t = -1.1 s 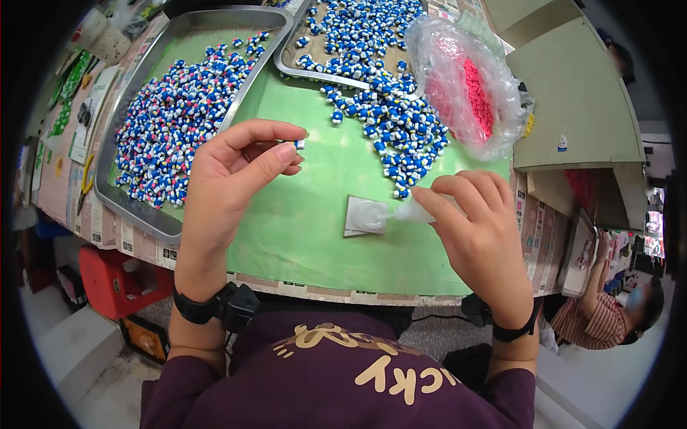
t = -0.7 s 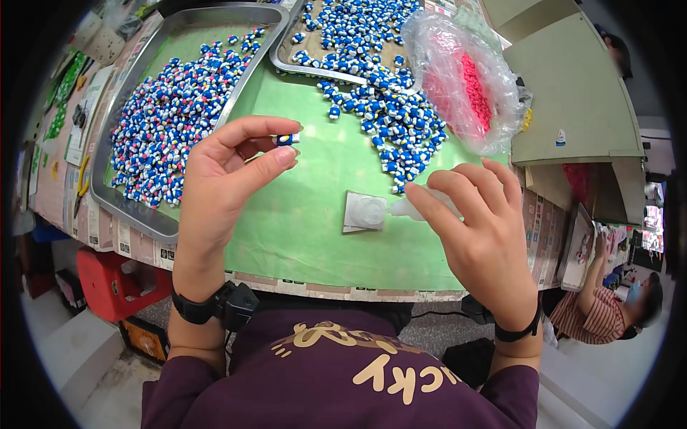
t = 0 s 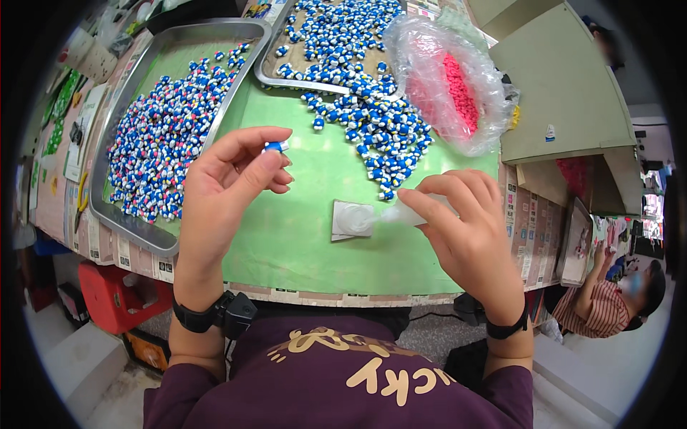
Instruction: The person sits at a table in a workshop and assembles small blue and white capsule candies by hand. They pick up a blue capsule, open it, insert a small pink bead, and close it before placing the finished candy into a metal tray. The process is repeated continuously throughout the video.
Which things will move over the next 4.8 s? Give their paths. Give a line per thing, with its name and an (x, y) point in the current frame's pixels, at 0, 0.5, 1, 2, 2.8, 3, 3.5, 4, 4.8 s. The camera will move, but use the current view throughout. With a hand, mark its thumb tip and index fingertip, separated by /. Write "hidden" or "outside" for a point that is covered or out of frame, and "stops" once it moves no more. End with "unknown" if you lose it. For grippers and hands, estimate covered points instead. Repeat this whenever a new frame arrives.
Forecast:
small white glue bottle: (413, 212) (502, 164) (495, 161) stops
blue and white capsule: (275, 148) (270, 147) (266, 146) (348, 187) (338, 178) (335, 175) (313, 169) (364, 171) (280, 166)
small pink bead: hidden hidden hidden hidden (393, 214) (384, 222) (381, 208) (375, 188) hidden
left hand: (272, 153)/(282, 133) (278, 145)/(289, 157) (253, 142)/(260, 119) (345, 184)/(357, 173) (378, 220)/(387, 212) (340, 191)/(350, 165) (306, 172)/(314, 157) (350, 190)/(349, 158) (272, 179)/(265, 169)
right hand: (433, 218)/(414, 196) (493, 173)/(504, 154) (495, 173)/(512, 164) (460, 190)/(482, 195) (400, 223)/(427, 233) (402, 228)/(408, 229) (391, 225)/(385, 224) (385, 194)/(418, 207) (443, 200)/(473, 195)

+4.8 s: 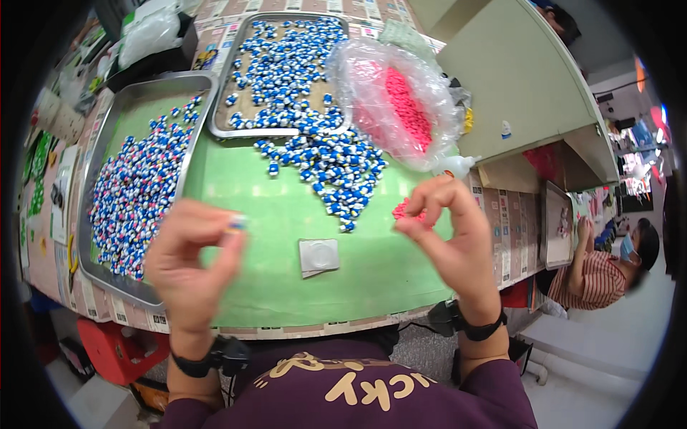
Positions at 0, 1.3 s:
blue and white capsule: (273, 169) (269, 194)
left hand: (233, 235)/(223, 229) (268, 195)/(268, 186)
right hand: (397, 226)/(426, 216) (432, 246)/(437, 245)

